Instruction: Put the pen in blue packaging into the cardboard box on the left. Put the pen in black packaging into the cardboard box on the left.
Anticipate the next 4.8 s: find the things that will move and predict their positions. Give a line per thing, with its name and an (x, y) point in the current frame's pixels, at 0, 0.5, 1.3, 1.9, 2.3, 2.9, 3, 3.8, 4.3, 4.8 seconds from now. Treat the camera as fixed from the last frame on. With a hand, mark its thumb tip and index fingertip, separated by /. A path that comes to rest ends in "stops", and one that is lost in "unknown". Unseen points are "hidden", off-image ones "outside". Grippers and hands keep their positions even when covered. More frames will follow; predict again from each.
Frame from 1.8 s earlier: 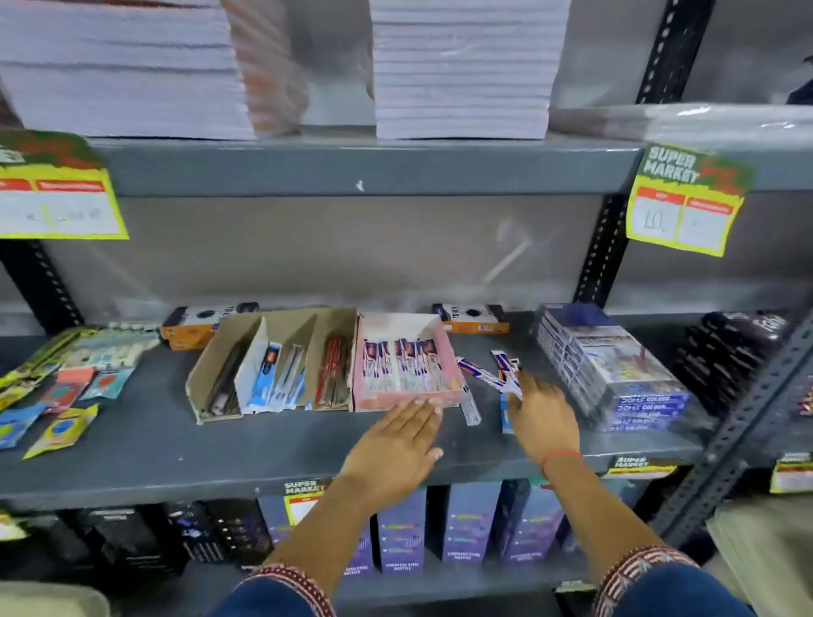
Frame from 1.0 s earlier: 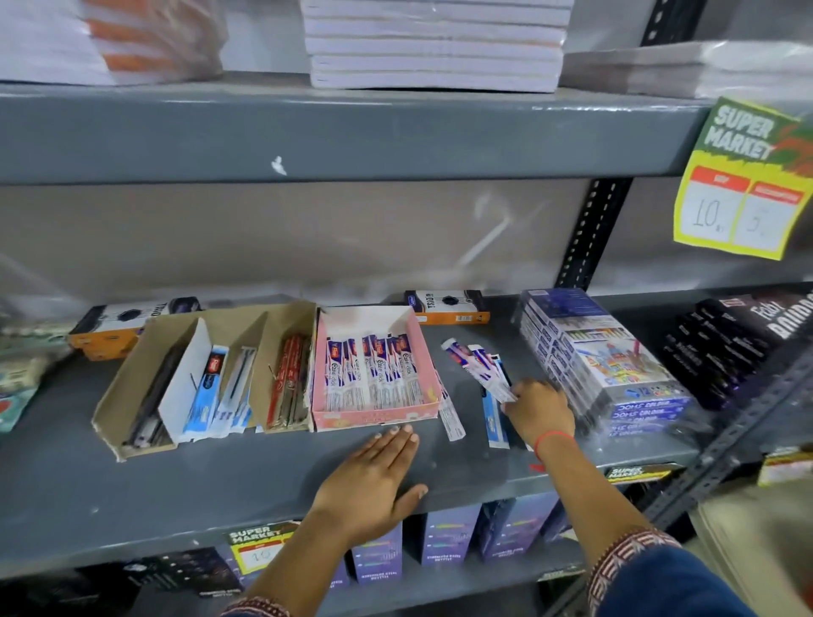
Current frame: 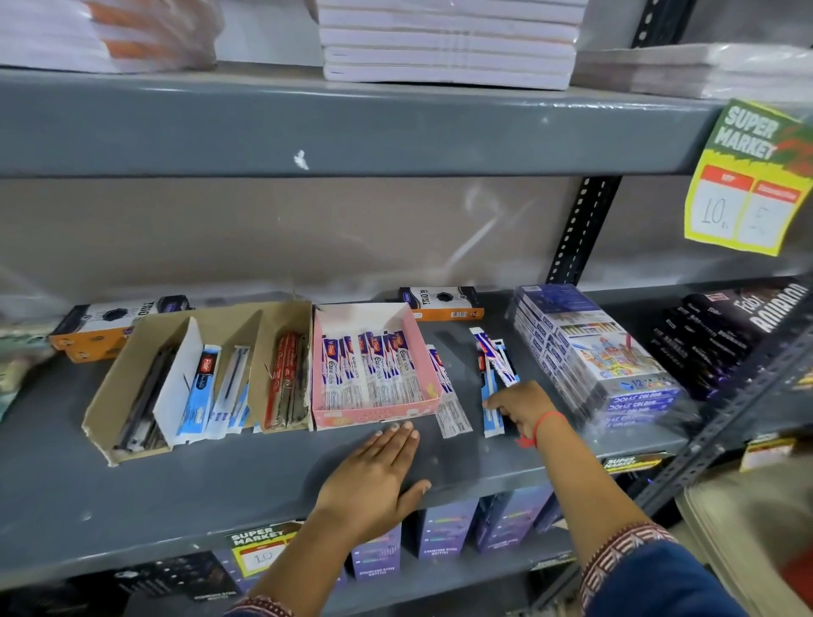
pen in blue packaging: (489, 392) (468, 359) (300, 362) (208, 380) (216, 385) hidden hidden hidden hidden hidden
black pen in blue-and-black packaging: (502, 356) (502, 356) (502, 356) (502, 356) (502, 356) (502, 356) (502, 356) (513, 391) (489, 321) (445, 332)
left hand: (427, 475)/(417, 419) (426, 477)/(418, 420) (297, 486)/(289, 434) (185, 520)/(184, 480) (183, 522)/(184, 483) (327, 509)/(316, 461) (359, 479)/(352, 430) (413, 475)/(403, 422) (412, 473)/(399, 422) (409, 468)/(398, 418)
right hand: (486, 409)/(501, 409) (462, 397)/(470, 389) (310, 398)/(316, 383) (217, 389)/(222, 391) (222, 383)/(226, 386) (382, 356)/(373, 338) (436, 366)/(429, 353) (514, 383)/(520, 381) (488, 333)/(492, 320) (446, 344)/(448, 331)

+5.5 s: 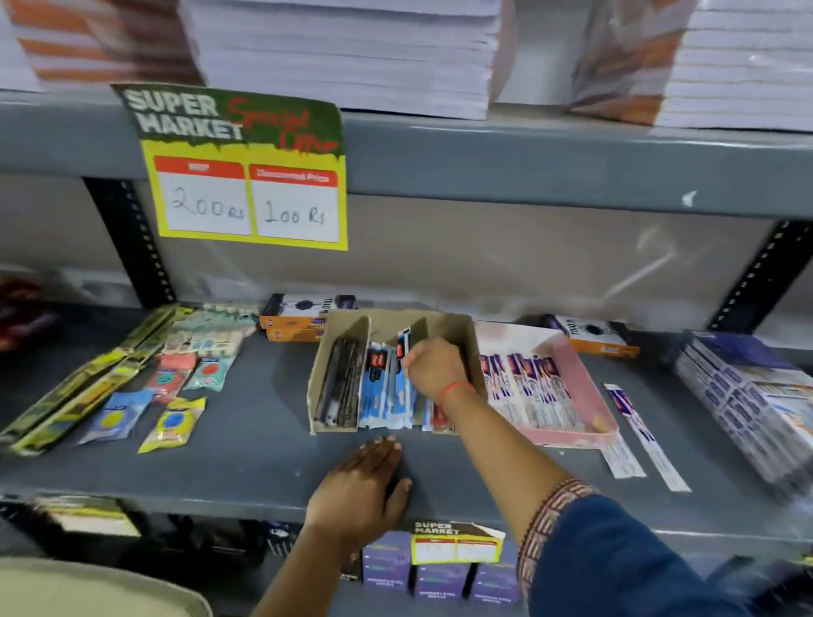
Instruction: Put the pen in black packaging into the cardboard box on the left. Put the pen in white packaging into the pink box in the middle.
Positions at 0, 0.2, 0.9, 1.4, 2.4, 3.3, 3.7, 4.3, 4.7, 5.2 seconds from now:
black pen in blue-and-black packaging: (403, 377) (399, 395) hidden hidden hidden hidden hidden hidden hidden hidden
pen in white packaging: (645, 436) (645, 436) (645, 436) (645, 436) (652, 388) (548, 370) (532, 383) hidden hidden hidden
pen in white packaging: (626, 455) (626, 455) (626, 455) (626, 455) (626, 455) (626, 455) (626, 455) (619, 423) (628, 423) (663, 372)
left hand: (406, 499)/(398, 464) (405, 498)/(396, 459) (403, 515)/(395, 470) (494, 501)/(485, 457) (546, 484)/(545, 444) stops
right hand: (416, 357)/(406, 362) (410, 371)/(402, 372) (424, 375)/(415, 365) (640, 397)/(625, 384) (640, 426)/(663, 421) (547, 388)/(565, 388) (531, 394)/(541, 402) (638, 455)/(639, 452) (639, 460)/(643, 466) (643, 429)/(670, 427)

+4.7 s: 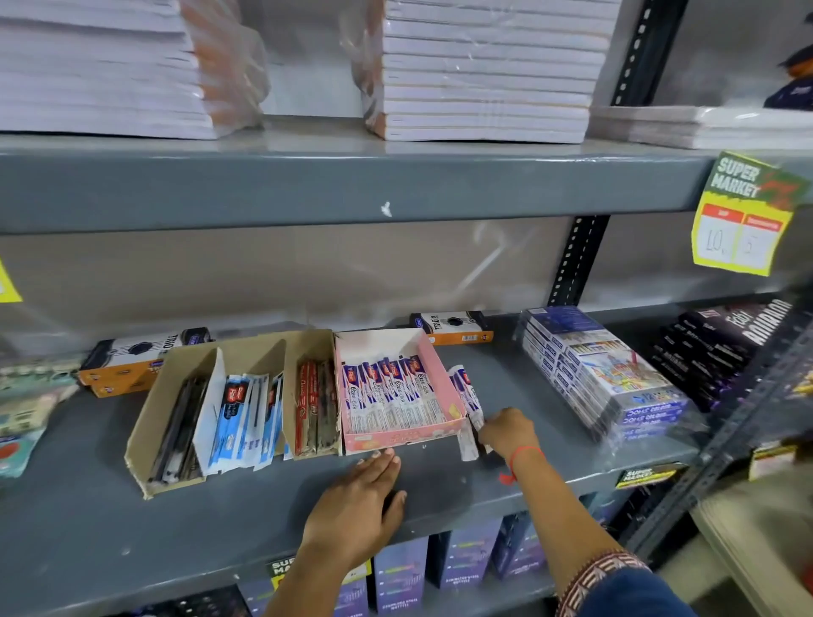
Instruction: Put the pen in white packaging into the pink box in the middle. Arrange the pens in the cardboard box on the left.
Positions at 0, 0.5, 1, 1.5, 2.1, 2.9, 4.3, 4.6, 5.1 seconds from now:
pen in white packaging: (471, 405) (486, 354) (438, 348) (379, 386) hidden hidden hidden hidden hidden
pen in white packaging: (466, 439) (466, 439) (466, 439) (466, 439) (466, 439) (482, 366) (408, 384) hidden hidden
left hand: (403, 484)/(401, 443) (404, 485)/(401, 443) (403, 484)/(400, 445) (404, 505)/(400, 472) (403, 485)/(401, 445) (378, 486)/(376, 450) (365, 490)/(356, 451) (287, 512)/(280, 471) (203, 543)/(202, 513)
right hand: (490, 435)/(491, 440) (485, 407)/(501, 401) (441, 398)/(453, 399) (387, 409)/(388, 415) (505, 407)/(500, 400) (470, 412)/(480, 410) (421, 389)/(418, 388) (342, 390)/(349, 394) (259, 461)/(258, 458)

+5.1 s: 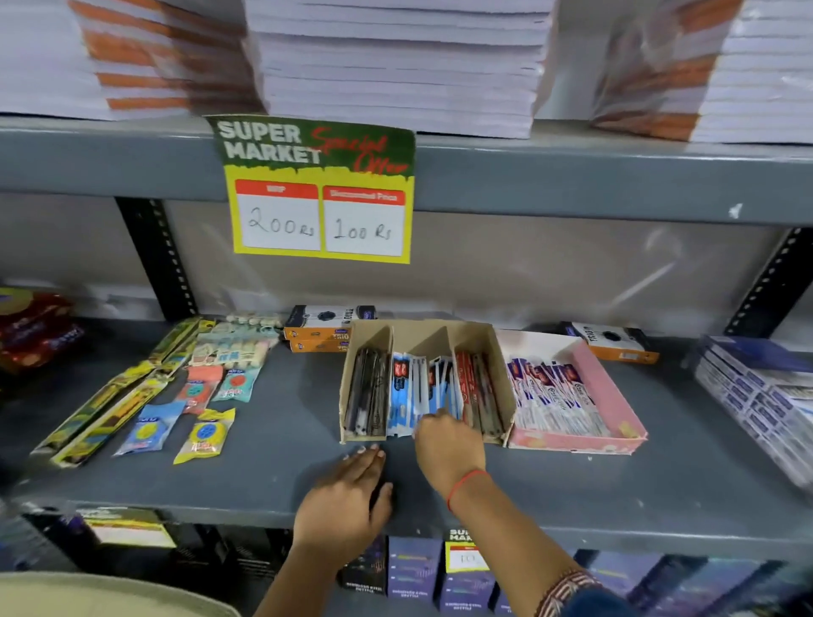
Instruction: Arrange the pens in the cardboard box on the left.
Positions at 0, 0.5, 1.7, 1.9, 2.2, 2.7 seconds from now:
right hand: (435, 434)/(429, 431) (435, 419)/(432, 416) (414, 440)/(426, 432) (418, 440)/(429, 427) (411, 433)/(438, 420) (410, 434)/(436, 406)

